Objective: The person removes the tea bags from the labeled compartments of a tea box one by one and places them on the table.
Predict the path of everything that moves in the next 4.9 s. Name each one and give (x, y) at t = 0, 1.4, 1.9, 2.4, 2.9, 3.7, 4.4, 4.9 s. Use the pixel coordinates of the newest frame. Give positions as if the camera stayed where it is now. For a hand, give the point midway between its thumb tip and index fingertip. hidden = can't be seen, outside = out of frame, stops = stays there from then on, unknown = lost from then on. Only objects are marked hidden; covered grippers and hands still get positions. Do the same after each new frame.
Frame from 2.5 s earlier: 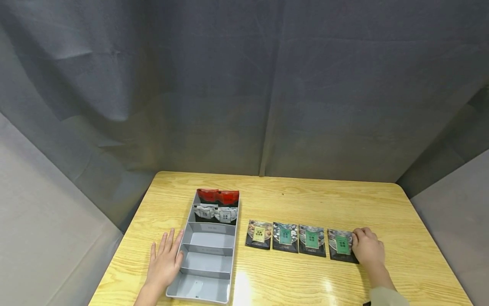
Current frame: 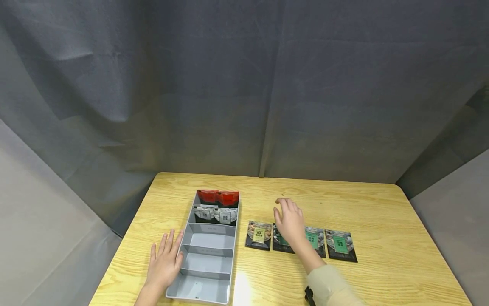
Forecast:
white and black tea bag: (226, 217) (224, 217) (224, 217) (225, 210) (239, 208) (255, 245) (254, 268) (254, 268)
right hand: (281, 204) (239, 210) (238, 211) (241, 203) (256, 200) (271, 233) (270, 252) (269, 251)

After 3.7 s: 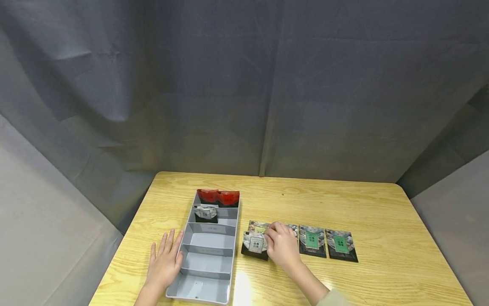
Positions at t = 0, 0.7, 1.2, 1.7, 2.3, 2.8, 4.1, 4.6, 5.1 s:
white and black tea bag: (255, 245) (254, 268) (254, 268) (254, 267) stops
right hand: (271, 233) (270, 252) (269, 250) (269, 248) (270, 248) (268, 231) (222, 207) (222, 208) (222, 211)

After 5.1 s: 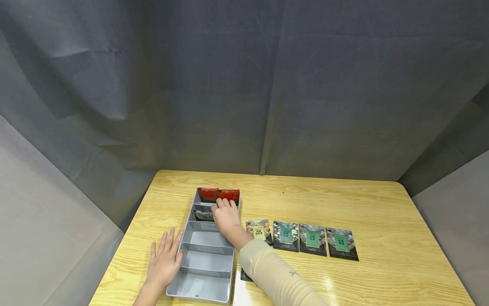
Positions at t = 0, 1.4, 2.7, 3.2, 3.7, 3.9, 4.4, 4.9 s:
white and black tea bag: (204, 213) (217, 217) (277, 260) (287, 269) (285, 271) (284, 271) (284, 271) (280, 274)
right hand: (222, 210) (238, 206) (295, 242) (304, 251) (303, 254) (303, 254) (303, 253) (303, 249)

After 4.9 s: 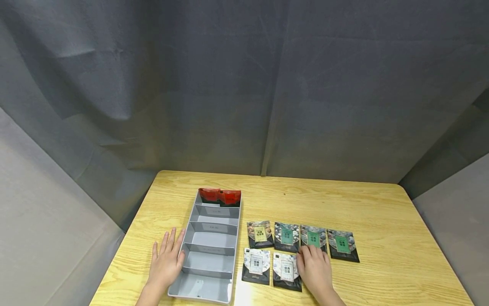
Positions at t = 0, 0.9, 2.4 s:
right hand: (304, 250) (262, 204) (245, 195)

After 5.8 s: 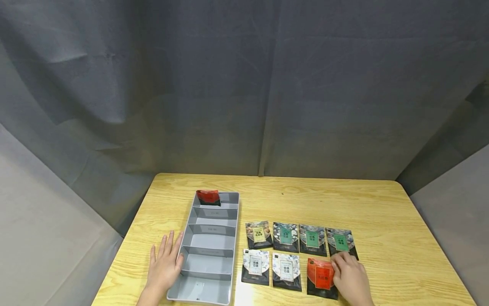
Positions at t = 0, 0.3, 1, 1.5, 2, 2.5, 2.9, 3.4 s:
right hand: (335, 259) (332, 260) (329, 259) (329, 258) (326, 249) (298, 219) (269, 201) (245, 193)

